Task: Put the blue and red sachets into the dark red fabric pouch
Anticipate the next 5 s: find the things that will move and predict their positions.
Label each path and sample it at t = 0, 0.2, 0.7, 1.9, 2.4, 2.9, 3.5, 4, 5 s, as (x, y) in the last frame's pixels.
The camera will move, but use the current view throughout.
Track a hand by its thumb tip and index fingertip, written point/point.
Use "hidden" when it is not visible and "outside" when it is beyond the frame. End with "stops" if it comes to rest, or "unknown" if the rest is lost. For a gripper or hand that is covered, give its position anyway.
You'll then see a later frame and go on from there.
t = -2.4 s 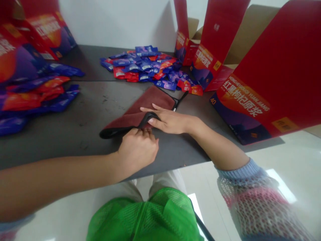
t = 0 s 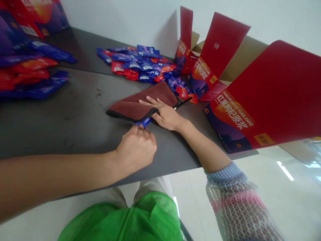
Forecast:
dark red fabric pouch with black trim: (143, 104) (135, 111) (149, 111) (128, 113) (145, 109) (151, 102) (131, 115) (143, 113) (140, 97)
blue sachet: (143, 123) (143, 124) (144, 127) hidden hidden (136, 121) hidden hidden (135, 119)
left hand: (148, 140)/(146, 136) (148, 140)/(146, 139) (150, 141)/(147, 139) (150, 142)/(148, 142) (150, 141)/(147, 139) (150, 141)/(146, 138) (148, 141)/(144, 140) (149, 141)/(146, 139) (154, 144)/(152, 141)
right hand: (147, 113)/(138, 104) (145, 120)/(133, 117) (160, 113)/(166, 121) (146, 114)/(134, 115) (160, 111)/(159, 119) (156, 114)/(147, 102) (138, 123)/(130, 119) (153, 111)/(159, 122) (143, 105)/(137, 97)

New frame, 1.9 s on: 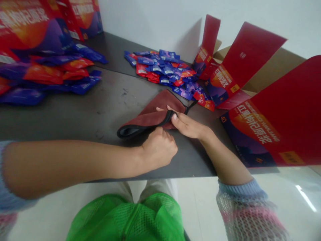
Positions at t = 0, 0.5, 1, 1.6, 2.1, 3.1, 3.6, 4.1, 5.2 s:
dark red fabric pouch with black trim: (153, 114) (167, 112) (171, 106) (154, 116) (166, 116) (161, 99) (148, 118) (152, 121) (145, 121)
blue sachet: hidden hidden (157, 122) hidden hidden (155, 120) (153, 113) (151, 106) (146, 108)
right hand: (172, 117)/(155, 116) (183, 116)/(178, 123) (175, 117)/(167, 105) (161, 124)/(151, 119) (177, 115)/(177, 125) (163, 107)/(157, 99) (163, 117)/(148, 110) (163, 118)/(166, 127) (157, 120)/(147, 120)

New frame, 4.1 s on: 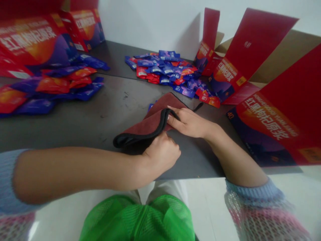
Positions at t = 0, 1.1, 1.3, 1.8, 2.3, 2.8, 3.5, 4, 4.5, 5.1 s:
dark red fabric pouch with black trim: (152, 122) (145, 122) (148, 123) (154, 111) (136, 112) (143, 127) (150, 106) (168, 99) (146, 119) (162, 106)
blue sachet: (151, 107) (146, 109) (145, 110) (146, 121) (146, 132) (134, 115) (155, 122) (158, 118) (156, 127) (157, 123)
left hand: (168, 146)/(164, 147) (165, 142)/(163, 144) (165, 142)/(163, 145) (166, 141)/(163, 142) (163, 142)/(161, 139) (165, 142)/(163, 142) (163, 141)/(162, 136) (162, 139)/(160, 134) (162, 141)/(159, 143) (163, 138)/(160, 139)
right hand: (162, 118)/(168, 127) (156, 121)/(148, 121) (160, 122)/(168, 131) (161, 120)/(154, 111) (146, 123)/(137, 112) (152, 124)/(155, 134) (151, 112)/(147, 109) (163, 108)/(159, 98) (155, 122)/(146, 121) (170, 110)/(166, 109)

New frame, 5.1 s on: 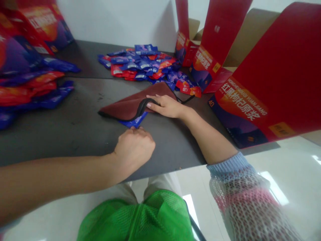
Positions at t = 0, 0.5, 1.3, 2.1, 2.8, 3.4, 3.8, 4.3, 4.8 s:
dark red fabric pouch with black trim: (139, 103) (143, 96) (127, 119) (138, 103) (168, 98) (145, 110) (169, 99) (135, 113) (146, 106)
blue sachet: (134, 121) (133, 118) hidden (134, 123) (135, 114) (132, 123) (134, 114) (133, 118) (132, 121)
left hand: (141, 136)/(141, 137) (141, 137)/(142, 134) (142, 139)/(141, 142) (142, 137)/(142, 136) (141, 137)/(142, 135) (143, 138)/(142, 139) (142, 136)/(142, 135) (143, 138)/(143, 139) (142, 137)/(143, 131)
right hand: (146, 106)/(145, 105) (142, 111)/(134, 98) (136, 115)/(136, 121) (139, 110)/(130, 101) (162, 92)/(155, 87) (134, 116)/(129, 111) (158, 96)/(156, 94) (139, 114)/(127, 112) (141, 108)/(134, 108)

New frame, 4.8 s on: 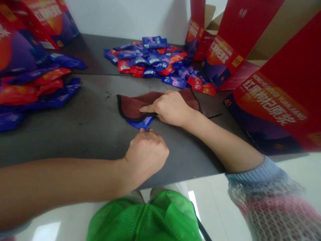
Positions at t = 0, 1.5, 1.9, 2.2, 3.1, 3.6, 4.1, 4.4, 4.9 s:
dark red fabric pouch with black trim: (156, 105) (181, 94) (156, 110) (166, 106) (177, 90) (167, 106) (187, 96) (181, 82) (183, 88)
blue sachet: (142, 123) (144, 115) (144, 125) (139, 122) (142, 101) (145, 102) (149, 103) (151, 103) (153, 106)
left hand: (153, 140)/(153, 132) (152, 142)/(153, 142) (154, 142)/(154, 143) (154, 141)/(154, 141) (134, 102)/(134, 105) (146, 97)/(151, 90) (143, 106)/(151, 99) (145, 105)/(152, 100) (147, 104)/(154, 100)
right hand: (151, 108)/(143, 108) (174, 98)/(165, 93) (154, 113)/(141, 108) (163, 112)/(152, 110) (168, 89)/(161, 82) (144, 116)/(133, 101) (172, 94)/(164, 88) (186, 75)/(179, 69) (196, 68)/(182, 68)

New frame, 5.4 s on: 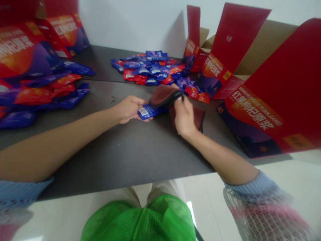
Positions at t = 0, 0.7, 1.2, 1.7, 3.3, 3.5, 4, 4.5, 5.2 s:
dark red fabric pouch with black trim: (172, 102) (172, 109) (185, 94) (160, 111) (159, 105) (166, 102) (160, 105) (157, 107) (169, 94)
blue sachet: (151, 111) (146, 115) (154, 110) hidden hidden (151, 113) hidden hidden (155, 111)
right hand: (164, 101)/(163, 86) (153, 113)/(146, 101) (189, 83)/(181, 89) (148, 123)/(141, 110) (156, 115)/(147, 103) (161, 111)/(156, 102) (157, 115)/(148, 101) (159, 119)/(147, 111) (179, 88)/(168, 98)

